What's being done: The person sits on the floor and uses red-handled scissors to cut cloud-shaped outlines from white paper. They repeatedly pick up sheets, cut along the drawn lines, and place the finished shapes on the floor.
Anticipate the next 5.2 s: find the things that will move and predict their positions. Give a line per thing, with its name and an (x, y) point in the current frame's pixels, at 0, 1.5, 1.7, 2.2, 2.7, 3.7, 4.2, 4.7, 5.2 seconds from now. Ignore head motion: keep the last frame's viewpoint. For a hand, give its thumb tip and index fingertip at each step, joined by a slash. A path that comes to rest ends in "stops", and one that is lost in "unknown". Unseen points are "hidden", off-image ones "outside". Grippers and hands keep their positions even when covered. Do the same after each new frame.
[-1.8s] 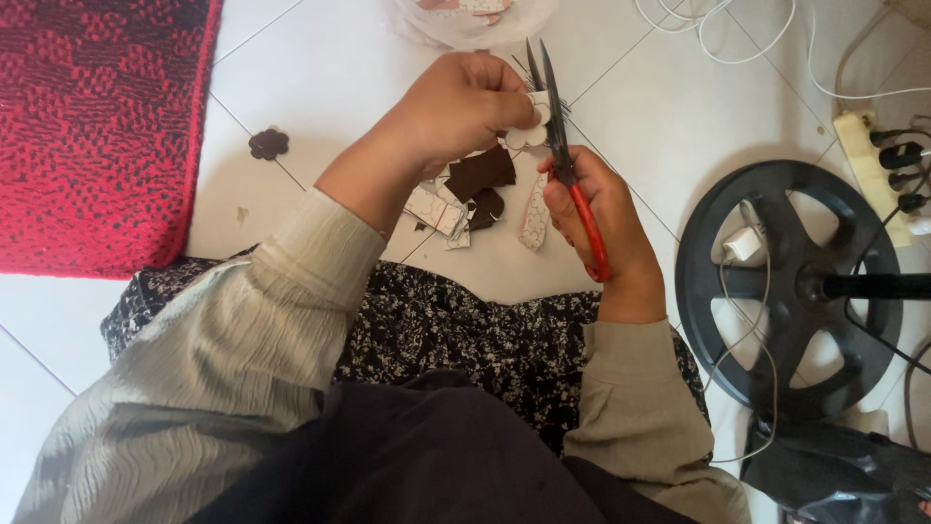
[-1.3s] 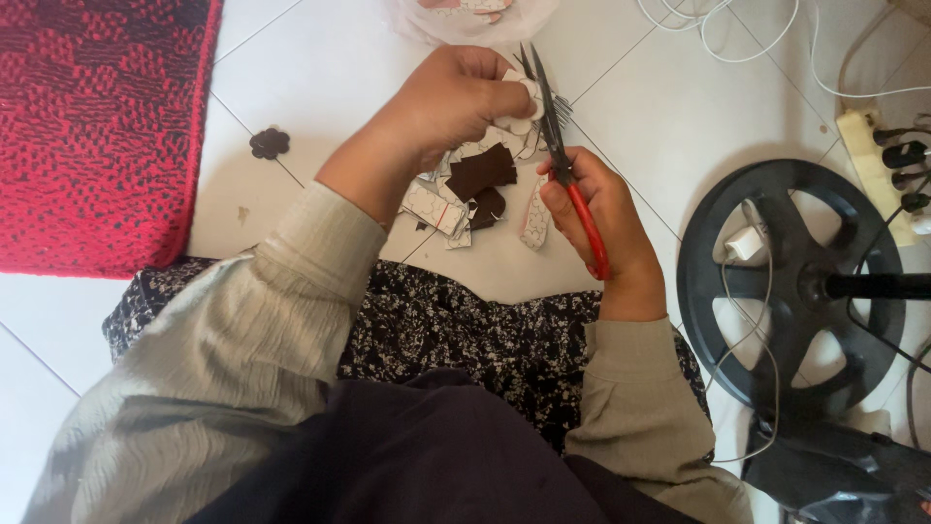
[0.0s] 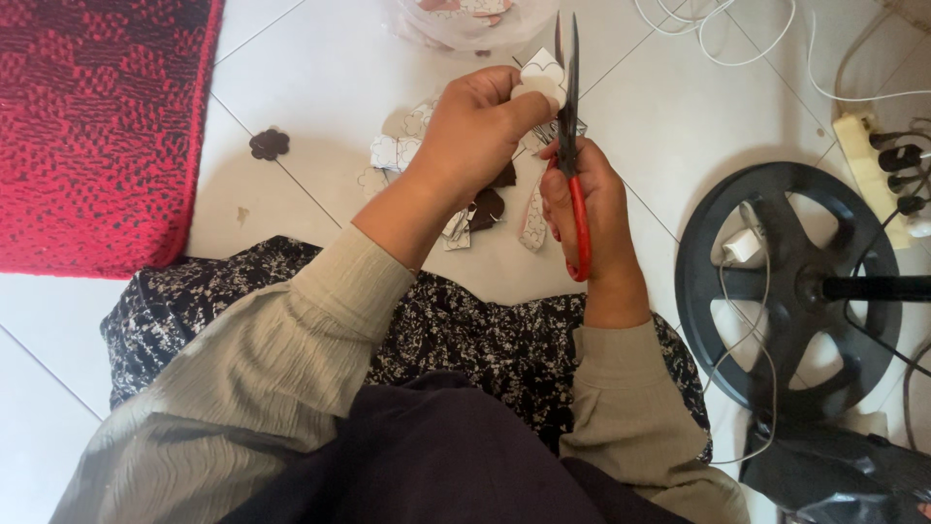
flower-shaped cutout, white with brown back: (541, 82) (546, 83) (544, 84) (541, 85) (542, 86) (561, 98) (554, 112) (549, 125) (549, 118)
left hand: (550, 96)/(552, 104) (545, 100)/(545, 102) (548, 98)/(547, 101) (541, 95)/(541, 101) (546, 89)/(546, 98) (560, 101)/(559, 104) (553, 110)/(548, 112) (549, 125)/(543, 128) (551, 118)/(550, 118)
right hand: (544, 169)/(542, 158) (545, 175)/(542, 153) (547, 174)/(541, 155) (544, 176)/(542, 160) (545, 176)/(541, 160) (568, 170)/(537, 131) (560, 179)/(540, 144) (552, 183)/(532, 155) (547, 164)/(534, 150)

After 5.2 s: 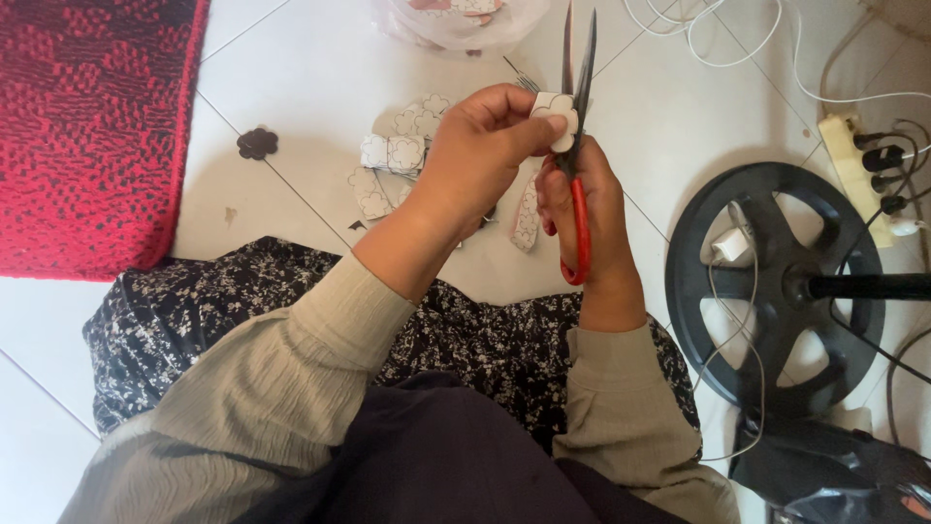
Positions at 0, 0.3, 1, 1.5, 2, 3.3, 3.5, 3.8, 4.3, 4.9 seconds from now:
red-handled scissors: (570, 157) (569, 159) (563, 160) (562, 164) (560, 171) (548, 177) (522, 183) (544, 176) (533, 190) (462, 198)
flower-shaped cutout, white with brown back: (554, 121) (553, 119) (550, 123) (546, 123) (535, 128) (504, 131) (485, 115) (489, 142) (460, 146) (438, 126)
left hand: (556, 121)/(555, 121) (558, 111)/(560, 118) (555, 112)/(555, 125) (551, 113)/(551, 122) (542, 114)/(538, 126) (512, 129)/(505, 127) (491, 133)/(486, 113) (488, 154)/(488, 150) (460, 163)/(465, 166) (436, 139)/(445, 152)
right hand: (552, 167)/(537, 152) (551, 171)/(536, 152) (543, 169)/(531, 155) (542, 174)/(533, 153) (536, 186)/(533, 168) (534, 200)/(525, 196) (535, 192)/(500, 194) (523, 187)/(519, 166) (492, 197)/(511, 160) (443, 218)/(437, 184)

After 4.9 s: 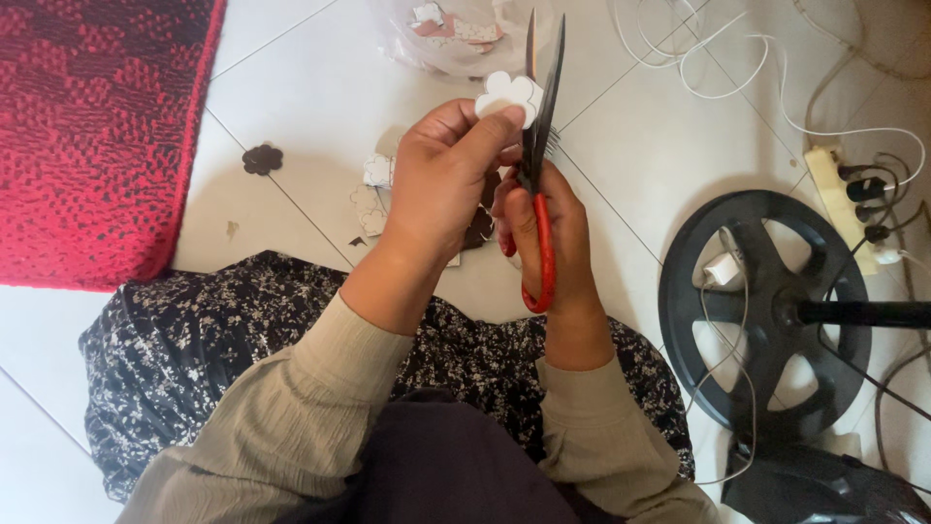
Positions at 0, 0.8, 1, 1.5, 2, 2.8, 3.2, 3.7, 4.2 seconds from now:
flower-shaped cutout, white with brown back: (509, 99) (506, 96) (507, 95) (506, 101) (504, 108) (505, 113) (502, 118) (497, 123) (506, 130)
left hand: (508, 112)/(512, 128) (507, 109)/(512, 125) (508, 110)/(511, 126) (511, 112)/(511, 125) (507, 120)/(498, 139) (507, 123)/(503, 136) (502, 125)/(495, 136) (497, 129)/(490, 137) (506, 137)/(505, 146)
right hand: (516, 192)/(499, 163) (507, 180)/(493, 155) (504, 182)/(494, 158) (509, 192)/(503, 166) (510, 203)/(508, 174) (507, 201)/(507, 174) (507, 203)/(506, 182) (507, 211)/(504, 191) (518, 215)/(498, 183)

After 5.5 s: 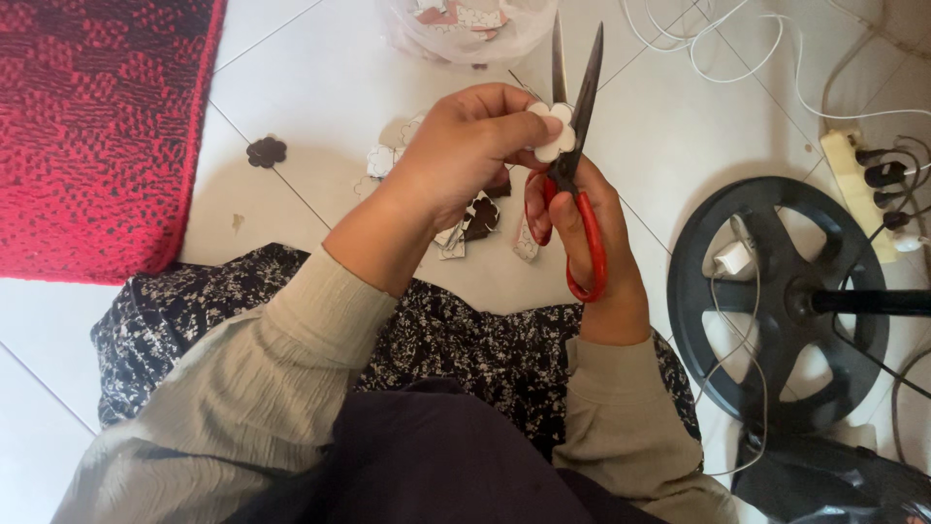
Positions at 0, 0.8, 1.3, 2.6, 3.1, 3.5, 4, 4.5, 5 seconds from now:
red-handled scissors: (564, 172) (561, 163) (559, 158) (545, 184) (544, 184) (542, 194) (533, 187) (537, 192) (527, 194)
flower-shaped cutout, white with brown back: (551, 130) (548, 125) (545, 121) (519, 144) (514, 137) (508, 143) (349, 151) (260, 169) (271, 171)
left hand: (551, 119)/(546, 123) (547, 116)/(544, 121) (546, 112)/(539, 120) (520, 123)/(512, 129) (522, 121)/(512, 131) (511, 134)/(504, 137) (362, 144)/(364, 131) (288, 170)/(298, 147) (473, 210)/(458, 184)
right hand: (565, 199)/(527, 164) (551, 176)/(525, 159) (543, 167)/(521, 164) (524, 201)/(517, 188) (523, 203)/(516, 189) (527, 212)/(519, 208) (518, 206)/(516, 202) (521, 201)/(521, 205) (505, 217)/(518, 205)

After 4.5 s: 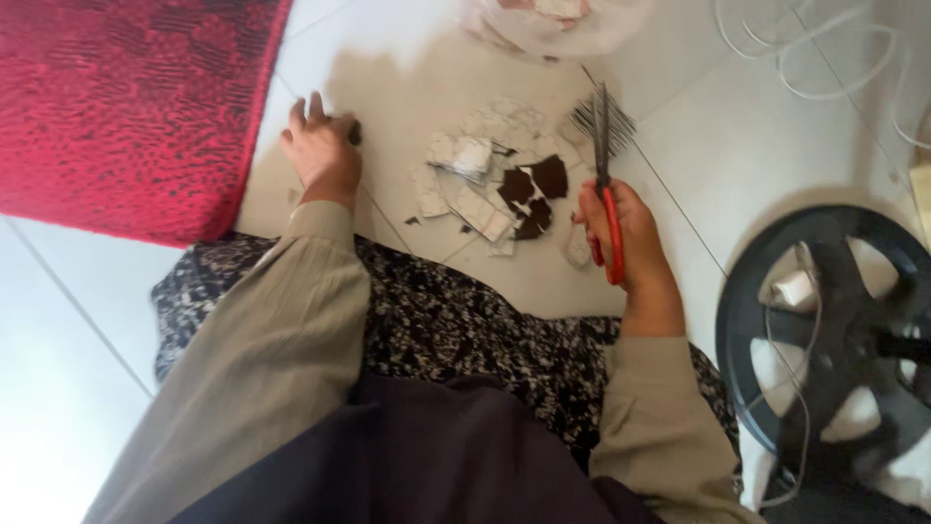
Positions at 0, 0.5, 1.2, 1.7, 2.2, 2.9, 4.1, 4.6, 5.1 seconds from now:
red-handled scissors: (604, 180) (590, 182) (607, 178) (606, 181) (620, 179) (690, 192) (599, 202) (675, 222) (664, 212)
brown rectangular paper piece: hidden hidden (498, 153) (464, 191) stops
paper strip with drawn cloud outlines and brown back: hidden hidden hidden hidden (541, 158) (546, 183) (546, 183) (546, 183) (559, 183)
small pink-speckled strip: (577, 246) (577, 246) (577, 246) (577, 246) (577, 246) (577, 246) hidden (651, 219) (648, 209)
left hand: (345, 132)/(357, 109) (528, 193)/(516, 164) (496, 159)/(496, 152) (535, 195)/(557, 161) (538, 179)/(539, 155) (580, 242)/(560, 227) (518, 219)/(518, 200) (556, 239)/(560, 235) (554, 191)/(573, 158)
right hand: (586, 188)/(582, 193) (564, 203)/(576, 193) (572, 195)/(593, 173) (573, 195)/(597, 173) (581, 194)/(606, 174) (646, 201)/(671, 186) (564, 201)/(614, 187) (628, 228)/(664, 221) (621, 215)/(653, 209)

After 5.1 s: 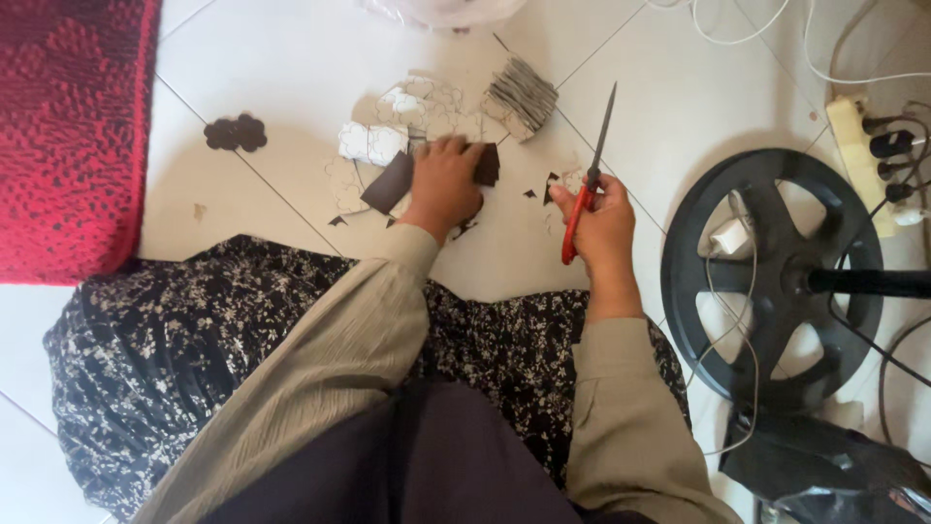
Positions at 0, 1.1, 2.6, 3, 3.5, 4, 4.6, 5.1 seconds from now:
red-handled scissors: (592, 178) (563, 142) (525, 87) (527, 85) (524, 91) (525, 91) (535, 107) (542, 116)
paper strip with drawn cloud outlines and brown back: (482, 162) (482, 115) (467, 5) (476, 9) (479, 21) (480, 25) (480, 21) (480, 30)
small pink-speckled strip: (572, 178) hidden hidden (597, 254) (597, 254) (597, 254) hidden hidden
left hand: (478, 171)/(492, 134) (461, 129)/(470, 117) (491, 16)/(498, 25) (495, 23)/(506, 9) (500, 29)/(506, 29) (501, 35)/(507, 37) (502, 40)/(507, 41) (500, 47)/(497, 43)
right hand: (549, 187)/(582, 176) (518, 151)/(544, 127) (498, 96)/(478, 87) (500, 95)/(479, 90) (498, 93)/(477, 95) (500, 98)/(482, 121) (506, 115)/(494, 113) (512, 132)/(506, 110)

